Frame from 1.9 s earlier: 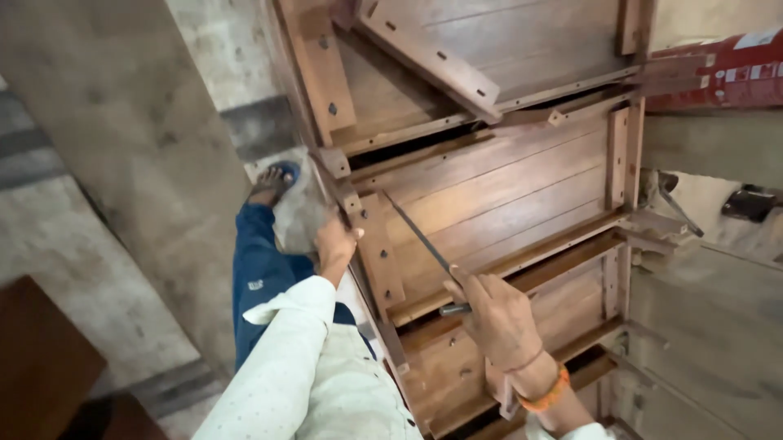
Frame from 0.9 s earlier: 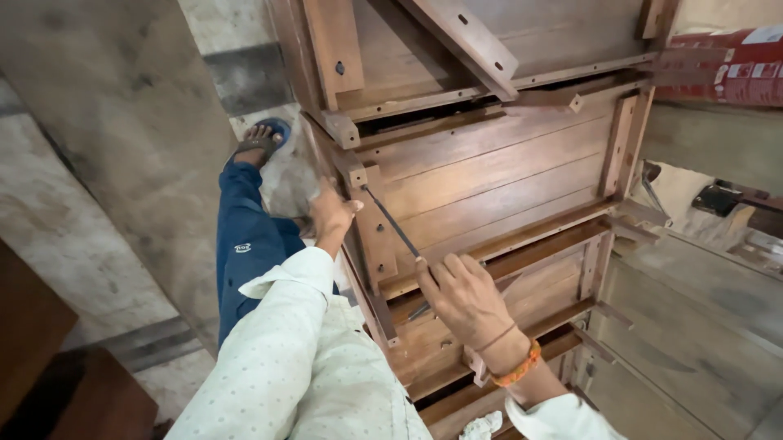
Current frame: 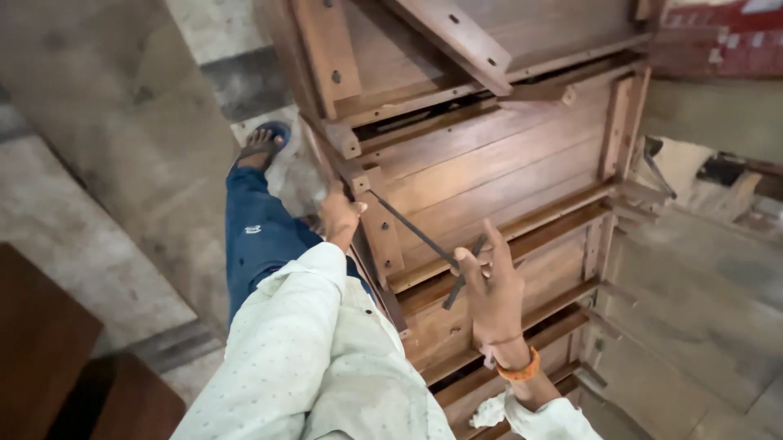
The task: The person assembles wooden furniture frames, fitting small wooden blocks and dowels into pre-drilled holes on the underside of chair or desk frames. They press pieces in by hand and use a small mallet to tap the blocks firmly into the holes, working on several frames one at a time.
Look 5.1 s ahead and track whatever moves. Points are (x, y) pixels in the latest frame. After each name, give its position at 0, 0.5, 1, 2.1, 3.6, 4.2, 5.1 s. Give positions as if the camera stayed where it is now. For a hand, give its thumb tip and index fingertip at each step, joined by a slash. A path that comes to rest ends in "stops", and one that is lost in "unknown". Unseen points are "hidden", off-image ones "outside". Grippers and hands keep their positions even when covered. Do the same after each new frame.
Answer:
black metal T-handle wrench: (426, 238) (429, 233) (425, 227) (417, 220) (412, 221) (421, 223) (428, 223)
left hand: (362, 204)/(344, 187) (352, 175)/(328, 139) (342, 171)/(338, 152) (339, 158)/(337, 141) (343, 163)/(339, 140) (340, 169)/(341, 138) (346, 150)/(336, 131)
right hand: (457, 257)/(475, 228) (474, 293)/(458, 255) (464, 279)/(453, 248) (453, 258)/(444, 236) (461, 270)/(449, 238) (443, 267)/(454, 242) (447, 266)/(448, 239)

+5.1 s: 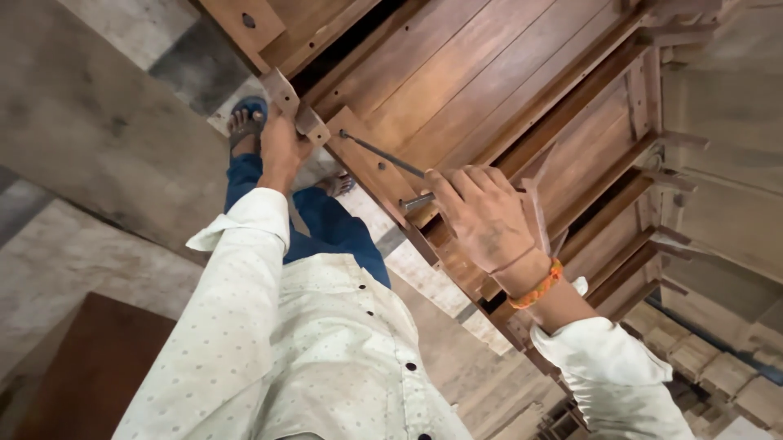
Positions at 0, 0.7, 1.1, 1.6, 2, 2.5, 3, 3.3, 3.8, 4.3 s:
black metal T-handle wrench: (401, 165) (392, 166) (391, 165) (388, 166) (381, 151) (391, 161) (381, 146) (390, 152) (384, 176) (375, 158)
left hand: (311, 115)/(294, 98) (309, 130)/(292, 96) (318, 126)/(295, 98) (316, 129)/(304, 101) (314, 129)/(301, 103) (315, 133)/(298, 103) (316, 131)/(295, 101) (310, 135)/(295, 103) (323, 125)/(297, 106) (316, 125)/(296, 105)
right hand: (440, 203)/(429, 174) (448, 209)/(435, 180) (445, 206)/(433, 184) (411, 190)/(429, 156) (435, 175)/(420, 161) (422, 177)/(448, 158) (440, 165)/(424, 153) (424, 194)/(447, 170) (433, 195)/(405, 154) (424, 169)/(408, 157)

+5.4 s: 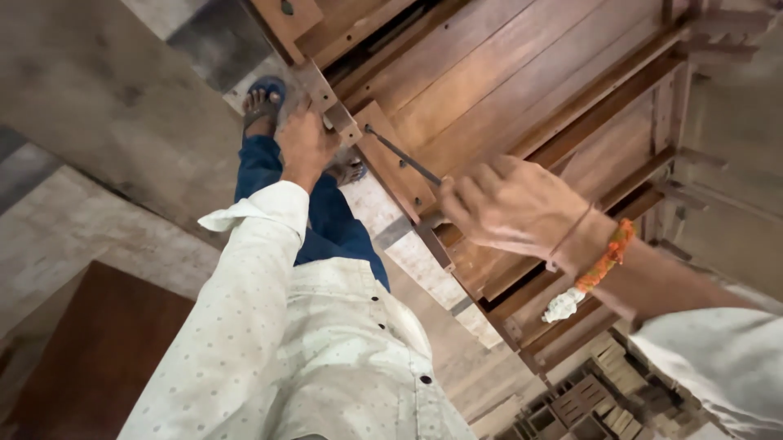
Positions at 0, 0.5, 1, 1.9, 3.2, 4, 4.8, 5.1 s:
black metal T-handle wrench: (414, 164) (422, 162) (421, 163) (418, 172) (425, 165) (437, 186) (451, 219) (456, 214)
left hand: (335, 138)/(315, 100) (333, 133)/(313, 95) (333, 136)/(316, 97) (329, 136)/(310, 98) (336, 131)/(313, 90) (436, 214)/(445, 206) (460, 223)/(451, 209) (462, 219)/(454, 203)
right hand: (464, 203)/(470, 185) (471, 206)/(454, 184) (450, 190)/(464, 160) (451, 214)/(455, 160) (457, 200)/(485, 206) (521, 326)/(516, 301) (419, 245)/(415, 237) (411, 222)/(410, 212)

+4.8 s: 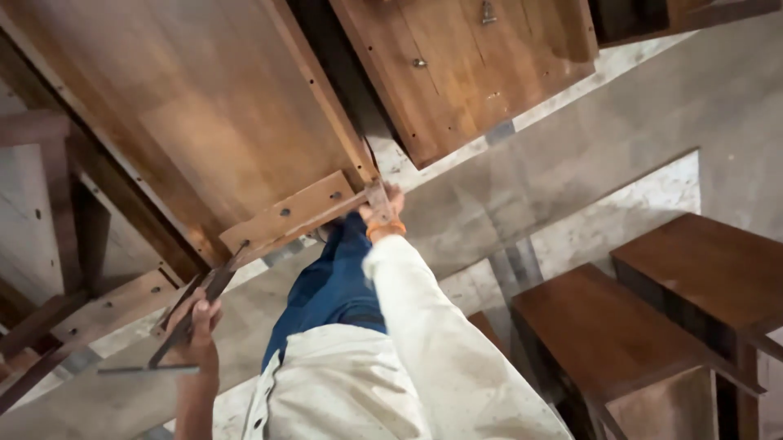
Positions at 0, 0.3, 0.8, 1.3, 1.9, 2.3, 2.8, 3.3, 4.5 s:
black metal T-handle wrench: (181, 326) (189, 308) (193, 311) (192, 315) (183, 330) (145, 357) (137, 361) (132, 345) (329, 287)
left hand: (199, 306)/(201, 297) (206, 294)/(205, 284) (211, 289)/(208, 278) (211, 295)/(202, 287) (236, 314)/(226, 294) (265, 288)/(261, 282) (290, 269)/(289, 260) (259, 282)/(260, 280) (371, 221)/(375, 215)
right hand: (391, 196)/(390, 190) (383, 181)/(375, 177) (401, 180)/(381, 181) (300, 280)/(293, 264) (173, 384)/(139, 395) (164, 353)/(144, 348) (153, 364)/(144, 359) (150, 351)/(144, 350) (358, 297)/(355, 282)

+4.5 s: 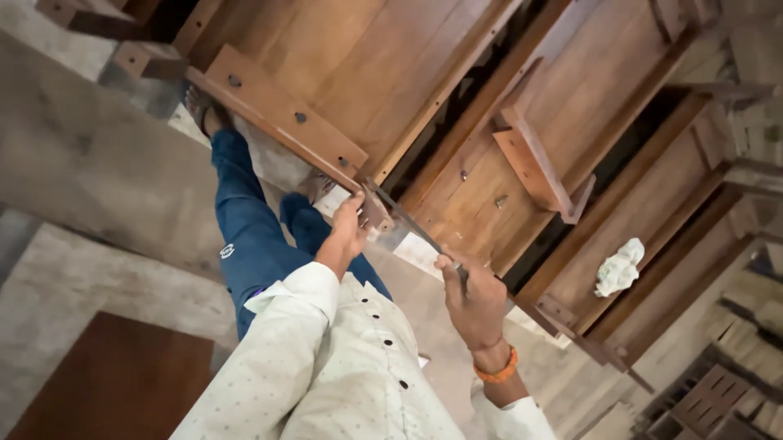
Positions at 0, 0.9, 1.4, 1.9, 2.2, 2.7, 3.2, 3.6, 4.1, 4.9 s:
black metal T-handle wrench: (418, 232) (378, 213) (342, 197) (339, 202) (372, 181) (377, 189) (374, 201) (378, 211) (368, 198) (368, 186)
left hand: (360, 195)/(363, 194) (369, 189)/(369, 188) (370, 186)/(373, 193) (357, 199)/(356, 188) (364, 192)/(360, 163) (378, 200)/(384, 186) (363, 184)/(369, 178) (372, 182)/(371, 174) (350, 178)/(349, 173) (368, 187)/(371, 171)
right hand: (443, 261)/(448, 251) (419, 248)/(414, 232) (384, 233)/(352, 197) (382, 225)/(357, 196) (385, 215)/(373, 172) (405, 225)/(391, 169) (401, 223)/(385, 186) (413, 202)/(398, 183) (398, 231)/(372, 204) (393, 201)/(370, 157)

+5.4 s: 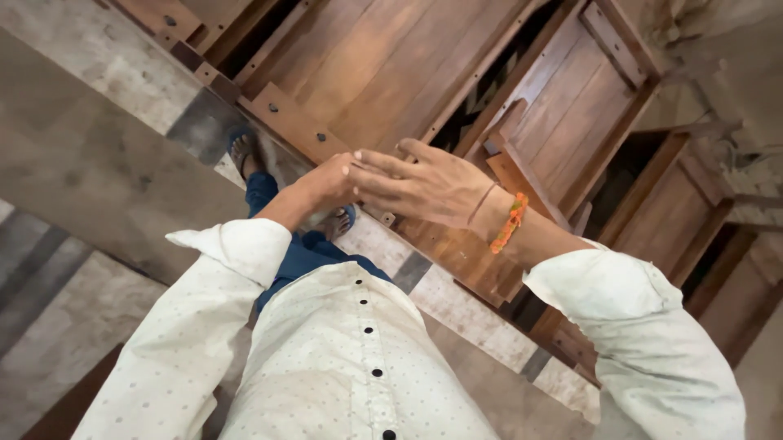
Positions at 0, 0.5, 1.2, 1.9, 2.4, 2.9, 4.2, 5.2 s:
black metal T-handle wrench: (374, 182) (370, 178) (368, 177) (372, 190) (377, 164) (385, 175) (396, 163) (398, 180)
left hand: (371, 189)/(378, 183) (377, 185)/(379, 185) (372, 188)/(378, 187) (373, 197)/(379, 186) (384, 193)/(392, 177) (389, 167)/(382, 146) (412, 152)/(404, 133) (409, 157)/(417, 183)
right hand: (405, 190)/(364, 189) (389, 184)/(359, 144) (393, 184)/(372, 175) (382, 205)/(368, 165) (389, 174)/(394, 134) (399, 230)/(395, 223) (397, 206)/(388, 201) (420, 215)/(404, 183)

